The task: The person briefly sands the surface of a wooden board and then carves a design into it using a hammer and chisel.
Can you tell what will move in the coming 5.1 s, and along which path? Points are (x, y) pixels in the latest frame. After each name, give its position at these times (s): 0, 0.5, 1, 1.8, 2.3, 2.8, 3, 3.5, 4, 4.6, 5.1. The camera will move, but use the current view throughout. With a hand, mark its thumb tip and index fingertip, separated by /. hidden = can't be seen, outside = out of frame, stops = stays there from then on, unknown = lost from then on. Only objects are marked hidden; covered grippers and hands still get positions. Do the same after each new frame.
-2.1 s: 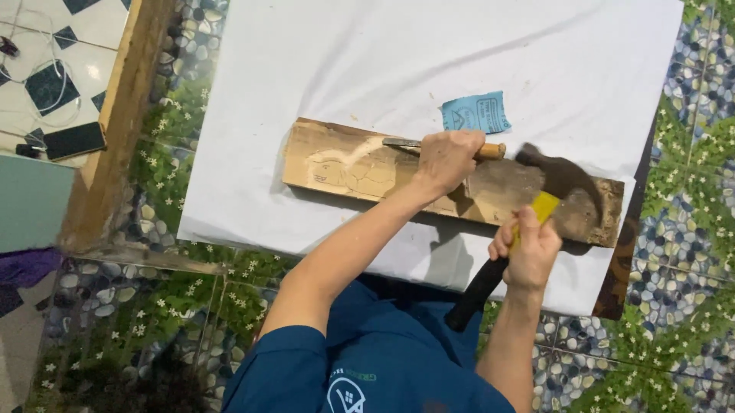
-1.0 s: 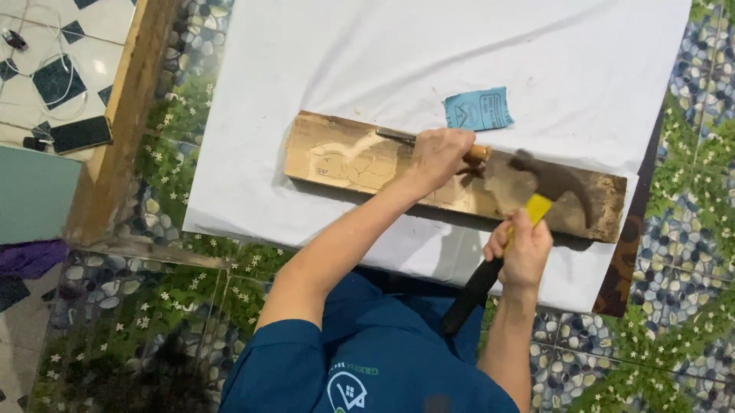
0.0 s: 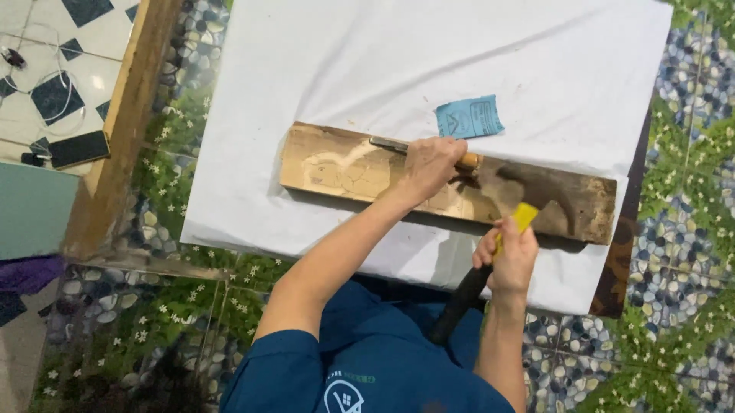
wooden-handled chisel: (425, 151) (435, 155) (430, 153) (433, 155) (432, 156) (434, 155) (431, 148) (335, 113) (324, 116) (328, 117) (317, 120)
claw hammer with yellow and black handle: (506, 239) (509, 243) (507, 240) (503, 243) (502, 244) (509, 245) (515, 246) (508, 244) (505, 242) (489, 228) (457, 167)
left hand: (458, 167)/(453, 157) (464, 167)/(464, 158) (455, 172)/(460, 158) (464, 162)/(465, 160) (463, 157)/(464, 161) (467, 153)/(465, 159) (474, 149)/(468, 147) (330, 83)/(338, 108) (314, 89)/(328, 111) (345, 108)/(336, 96) (310, 102)/(314, 86)
right hand: (513, 217)/(500, 222) (516, 220)/(503, 224) (516, 215)/(503, 220) (506, 218)/(494, 224) (506, 222)/(494, 228) (516, 222)/(504, 227) (522, 225)/(508, 229) (508, 223)/(500, 227) (505, 220)/(496, 224) (483, 206)/(474, 209) (440, 152)/(438, 150)

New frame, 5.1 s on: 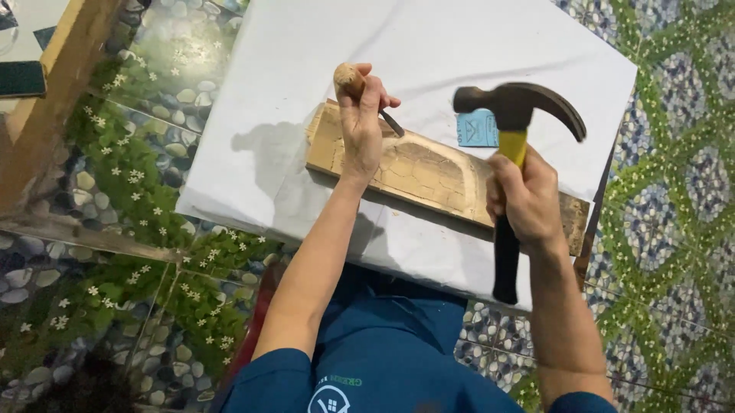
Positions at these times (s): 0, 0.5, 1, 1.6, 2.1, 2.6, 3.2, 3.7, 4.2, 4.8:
wooden-handled chisel: (369, 103) (370, 108) (371, 108) (369, 110) (365, 110) (369, 111) (369, 113) (369, 105) (389, 99) (418, 191)
claw hammer with yellow and black handle: (510, 178) (471, 83) (450, 101) (452, 100) (437, 95) (435, 96) (449, 106) (447, 97) (552, 175) (516, 267)
left hand: (371, 82)/(371, 66) (381, 98)/(375, 87) (381, 106)/(378, 95) (378, 109)/(374, 92) (377, 107)/(373, 91) (380, 112)/(378, 101) (381, 112)/(378, 101) (383, 105)/(379, 90) (411, 90)/(402, 76) (439, 202)/(446, 187)
right hand: (497, 161)/(491, 158) (424, 76)/(431, 65) (375, 93)/(403, 90) (383, 95)/(407, 88) (376, 88)/(404, 81) (366, 87)/(396, 81) (378, 98)/(401, 92) (385, 82)/(410, 78) (520, 167)/(518, 166) (516, 245)/(506, 249)

